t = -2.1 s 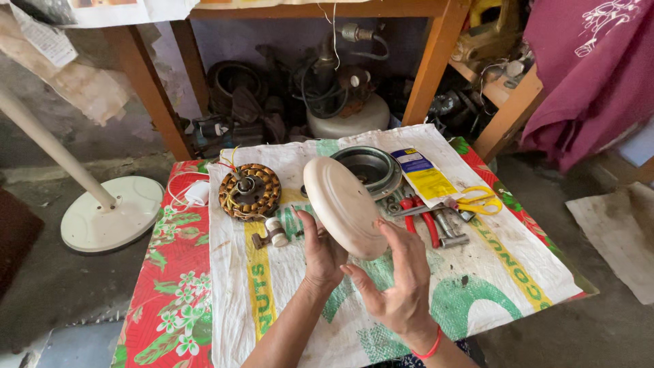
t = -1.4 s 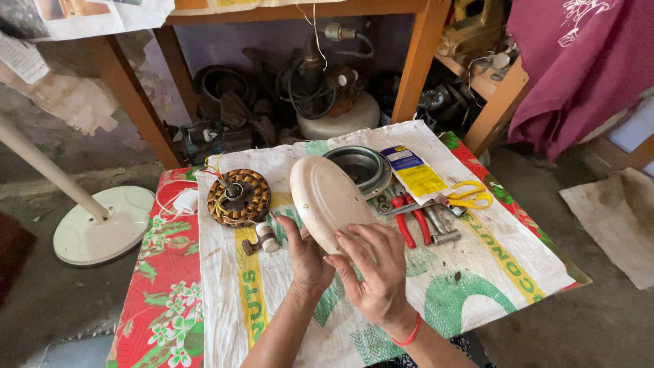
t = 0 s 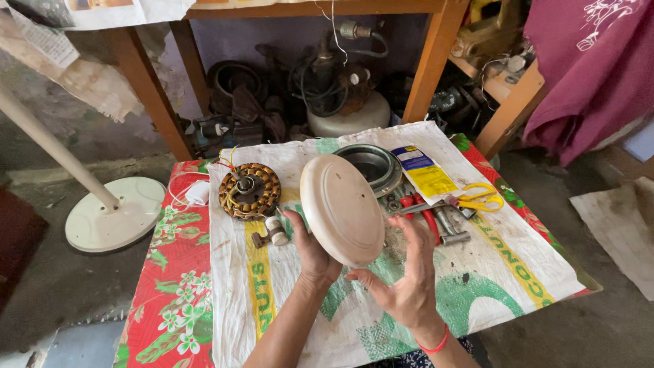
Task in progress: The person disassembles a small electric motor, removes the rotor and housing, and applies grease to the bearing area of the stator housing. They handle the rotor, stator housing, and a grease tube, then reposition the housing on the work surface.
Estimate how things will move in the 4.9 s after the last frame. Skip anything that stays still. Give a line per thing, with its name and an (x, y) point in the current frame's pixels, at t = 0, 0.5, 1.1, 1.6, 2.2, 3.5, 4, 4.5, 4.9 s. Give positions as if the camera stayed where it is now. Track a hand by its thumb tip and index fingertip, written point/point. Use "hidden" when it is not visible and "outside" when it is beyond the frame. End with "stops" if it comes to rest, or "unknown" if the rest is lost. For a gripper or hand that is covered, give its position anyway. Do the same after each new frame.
round white fan motor cover with metal interior: (342, 211) (368, 202) (354, 259) (361, 260) (358, 245) (355, 274) (354, 275) (354, 266) (355, 248)
yellow-handled scissors: (459, 200) (459, 200) (459, 200) (459, 200) (459, 200) (459, 200) (459, 200) (430, 195) (416, 203)
left hand: (285, 215)/(332, 194) (302, 220)/(358, 202) (334, 217)/(332, 223) (332, 221)/(336, 217) (323, 212)/(324, 209) (336, 226)/(321, 246) (334, 228)/(316, 244) (328, 223)/(319, 239) (321, 214)/(318, 226)
right hand: (348, 275)/(400, 217) (400, 217)/(404, 205) (382, 205)/(373, 214) (396, 171)/(396, 176) (394, 170)/(394, 176) (419, 161)/(419, 164) (419, 218)/(411, 204) (390, 196)/(393, 191) (368, 219)/(369, 211)

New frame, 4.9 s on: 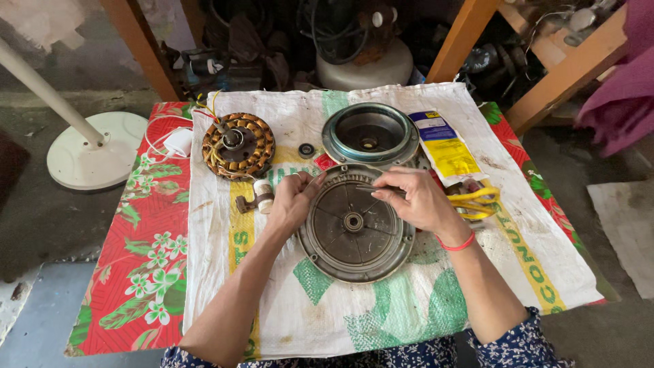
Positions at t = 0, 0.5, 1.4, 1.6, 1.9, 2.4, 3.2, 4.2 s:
round white fan motor cover with metal interior: (355, 223) (354, 222) (355, 224) (355, 223) (356, 225) (354, 228) (354, 228) (348, 183)
yellow and blue grease pouch: (446, 146) (446, 146) (446, 146) (439, 145) (433, 149) (416, 174) (417, 185) (416, 217)
yellow-handled scissors: (452, 199) (470, 214) (464, 231) stops
left hand: (320, 179)/(315, 193) (319, 180)/(316, 191) (326, 181)/(317, 180) (325, 181)/(314, 172) (361, 213)/(352, 160) (359, 205)/(366, 192) (357, 204)/(349, 185) (314, 162)/(308, 159)
right hand: (375, 195)/(378, 185) (398, 180)/(399, 175) (455, 165)/(483, 152) (464, 162)/(473, 150) (453, 151)/(445, 148) (402, 195)/(406, 175) (388, 207)/(388, 199) (393, 200)/(403, 198)

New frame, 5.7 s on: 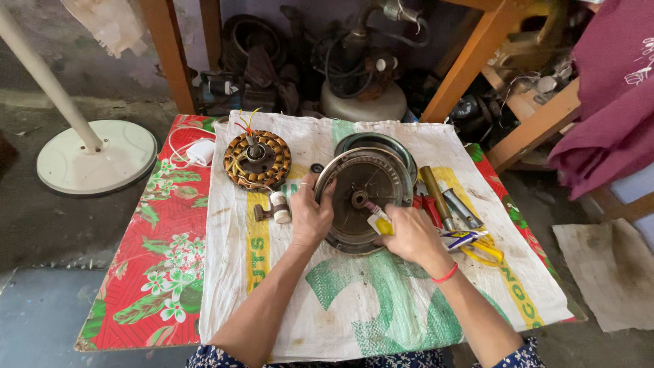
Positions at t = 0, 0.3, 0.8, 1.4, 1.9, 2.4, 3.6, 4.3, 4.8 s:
round white fan motor cover with metal interior: (362, 199) (363, 201) (364, 201) (365, 201) (366, 203) (369, 203) (361, 218) stops
yellow and blue grease pouch: (421, 233) (422, 233) (428, 230) (428, 229) (427, 230) (426, 232) (375, 193) (367, 198) (370, 200)
left hand: (331, 185)/(326, 183) (333, 184)/(326, 184) (334, 183)/(327, 182) (335, 184)/(328, 183) (337, 184)/(330, 184) (339, 186)/(331, 186) (381, 235)/(375, 183) (371, 231)/(371, 210) (376, 230)/(373, 213)
right hand: (378, 238)/(391, 221) (387, 230)/(395, 222) (393, 222)/(394, 219) (391, 219)/(392, 207) (388, 220)/(391, 214) (382, 230)/(387, 219) (386, 229)/(380, 202) (374, 226)/(368, 207) (378, 227)/(370, 217)

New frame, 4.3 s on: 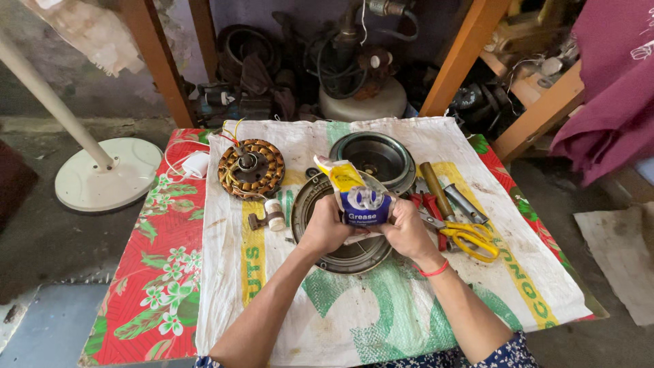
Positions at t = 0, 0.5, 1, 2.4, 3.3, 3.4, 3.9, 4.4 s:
yellow and blue grease pouch: (359, 197) (362, 200) (363, 205) (363, 209) (367, 211) (369, 206) (371, 216) (366, 222)
left hand: (365, 231)/(363, 210) (368, 231)/(364, 213) (364, 231)/(364, 215) (363, 230)/(364, 212) (361, 228)/(355, 218) (366, 229)/(364, 212) (363, 219)/(361, 212) (362, 217)/(366, 207)

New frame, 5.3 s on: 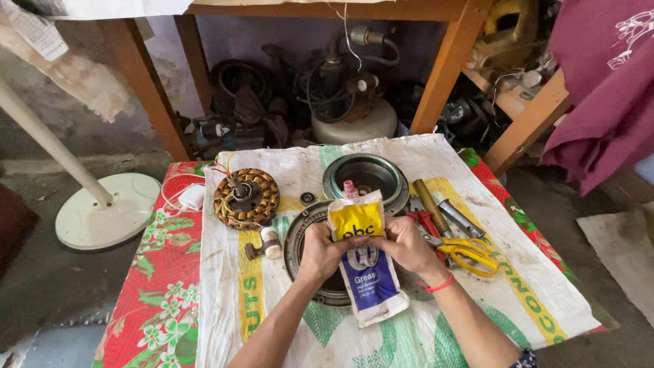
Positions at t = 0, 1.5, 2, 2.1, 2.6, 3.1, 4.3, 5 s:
yellow and blue grease pouch: (366, 256) (367, 266) (370, 270) (370, 269) (374, 272) (375, 274) (378, 278) (380, 279)

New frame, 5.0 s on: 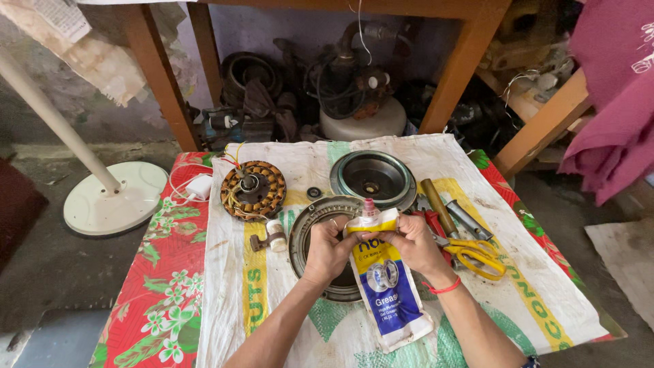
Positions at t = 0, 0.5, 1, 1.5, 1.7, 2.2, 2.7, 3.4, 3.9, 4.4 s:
yellow and blue grease pouch: (385, 278) (413, 303) (414, 312) (415, 307) (414, 305) (409, 310) (408, 311) (405, 312) (410, 311) (410, 313)
left hand: (362, 235)/(359, 235) (370, 260)/(371, 270) (371, 266)/(360, 280) (372, 269)/(361, 280) (372, 269)/(361, 280) (367, 268)/(359, 281) (362, 271)/(359, 280) (363, 269)/(360, 279) (362, 266)/(358, 278) (362, 264)/(360, 276)
right hand: (377, 236)/(369, 231) (392, 260)/(377, 242) (380, 264)/(369, 258) (377, 264)/(376, 264) (374, 264)/(374, 264) (375, 263)/(371, 259) (388, 260)/(378, 255) (380, 261)/(381, 259) (368, 252)/(381, 245) (366, 256)/(364, 239)

